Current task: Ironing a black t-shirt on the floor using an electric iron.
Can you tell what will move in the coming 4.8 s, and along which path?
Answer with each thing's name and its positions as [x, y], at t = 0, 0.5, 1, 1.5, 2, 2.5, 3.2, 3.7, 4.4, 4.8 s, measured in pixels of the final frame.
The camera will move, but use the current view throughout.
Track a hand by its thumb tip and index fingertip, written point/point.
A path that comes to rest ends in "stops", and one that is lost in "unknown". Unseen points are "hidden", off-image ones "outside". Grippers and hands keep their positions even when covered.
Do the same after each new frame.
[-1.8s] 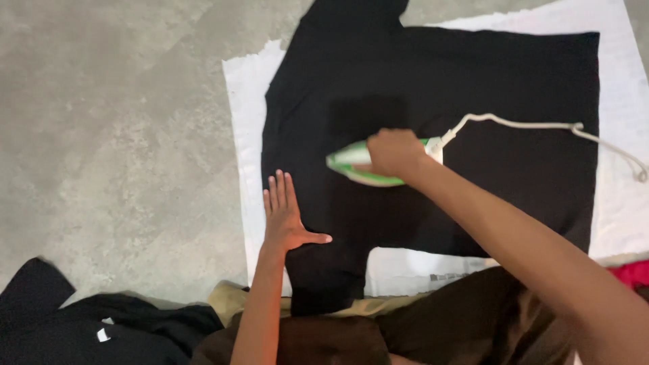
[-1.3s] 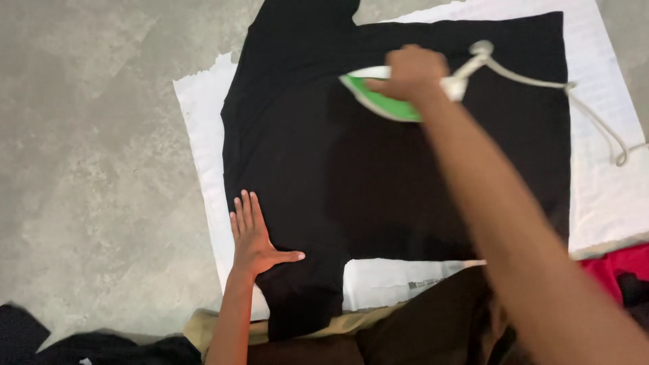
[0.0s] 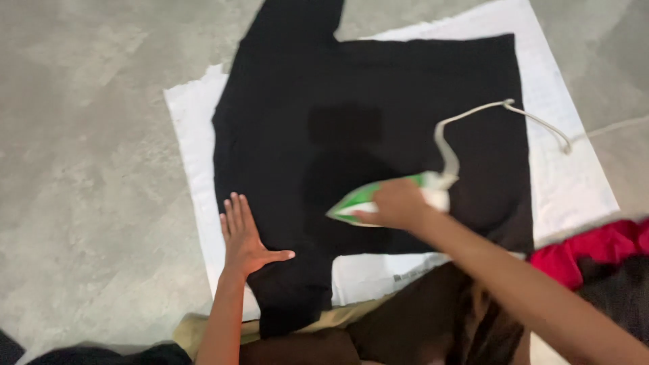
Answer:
green and white electric iron: [390, 201] [450, 159] [400, 183] [443, 187] [539, 185] [636, 80] outside [629, 99] [549, 127] [549, 127]
black t-shirt: [365, 150] [365, 150] [365, 150] [365, 150] [365, 150] [365, 150] [365, 150] [365, 150] [376, 140] [363, 134]
left hand: [294, 257]/[242, 197] [294, 256]/[243, 196] [292, 251]/[240, 197] [291, 255]/[240, 201] [292, 252]/[242, 198] [287, 243]/[243, 198] [277, 248]/[234, 197] [307, 263]/[289, 238] [303, 278]/[301, 275] [282, 266]/[275, 241]
right hand: [357, 213]/[387, 207] [412, 154]/[445, 157] [359, 206]/[382, 190] [403, 201]/[432, 187] [503, 152]/[533, 185] [642, 72]/[618, 79] [614, 123]/[606, 117] [601, 119]/[597, 113] [411, 246]/[408, 225] [421, 209]/[413, 198]

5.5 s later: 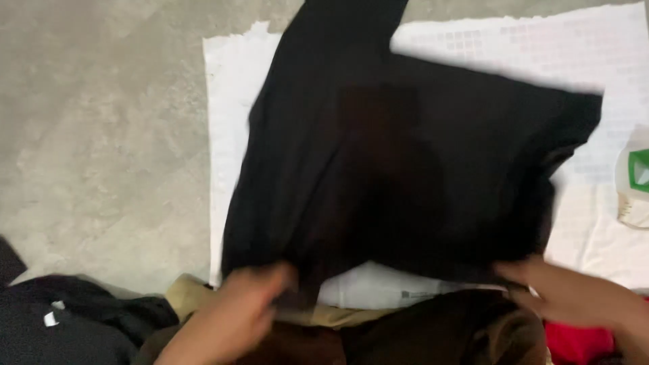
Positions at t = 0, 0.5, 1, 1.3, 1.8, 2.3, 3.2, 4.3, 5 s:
black t-shirt: [390, 167] [380, 231] [378, 151] [378, 169] [373, 220] [390, 217] [380, 172] [380, 194] [378, 182]
left hand: [273, 307]/[283, 292] [286, 160]/[284, 150] [286, 228]/[248, 184] [264, 237]/[262, 232] [252, 301]/[232, 296] [290, 113]/[270, 89] [269, 262]/[254, 235] [258, 153]/[237, 129] [246, 101]/[237, 100]
right hand: [512, 291]/[499, 282] [475, 146]/[462, 141] [490, 179]/[503, 192] [491, 200]/[501, 194] [503, 234]/[517, 254] [492, 172]/[492, 169] [487, 232]/[504, 211] [516, 168]/[546, 154] [559, 95]/[569, 80]

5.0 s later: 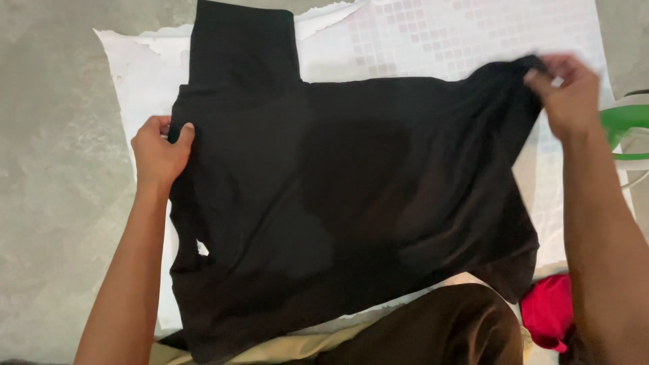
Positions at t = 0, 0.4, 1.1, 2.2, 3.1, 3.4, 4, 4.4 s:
black t-shirt: [350, 198] [350, 192] [363, 200] [367, 195] [377, 203] [394, 202] [387, 184] [382, 194]
left hand: [185, 128]/[175, 127] [189, 137]/[174, 126] [193, 224]/[191, 230] [205, 287]/[192, 279] [211, 80]/[184, 58] [216, 60]/[207, 60] [195, 17]/[193, 16] [211, 167]/[185, 142]
right hand: [531, 81]/[540, 64] [515, 71]/[529, 74] [532, 158]/[531, 163] [561, 227]/[558, 226] [530, 83]/[552, 73] [522, 80]/[533, 95] [563, 21]/[575, 10] [548, 150]/[573, 137]

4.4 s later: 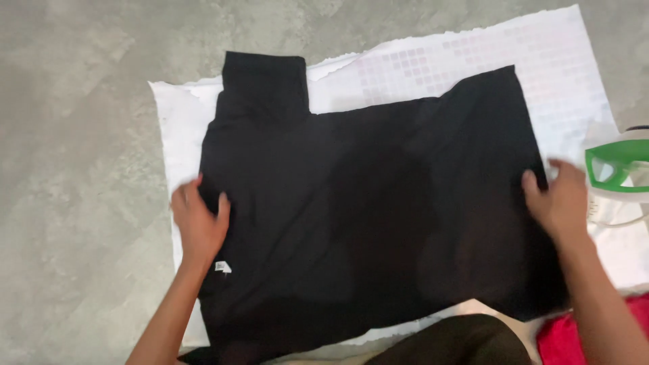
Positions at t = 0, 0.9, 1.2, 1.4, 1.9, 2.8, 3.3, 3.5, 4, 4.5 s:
black t-shirt: [370, 218] [382, 233] [375, 241] [375, 241] [360, 236] [353, 222] stops
left hand: [222, 198]/[202, 177] [223, 288]/[210, 302] [216, 203]/[213, 192] [261, 164]/[246, 132] [303, 127]/[285, 117] [210, 101]/[204, 87] [220, 80]/[196, 56] [235, 99]/[231, 72] [242, 99]/[223, 66] [241, 105]/[222, 77]
right hand: [527, 176]/[549, 163] [553, 247]/[568, 250] [465, 208]/[481, 184] [357, 172]/[359, 145] [348, 167]/[348, 149] [313, 115]/[303, 103] [272, 95]/[274, 65] [278, 86]/[271, 65] [257, 79]/[256, 57] [266, 86]/[267, 57]

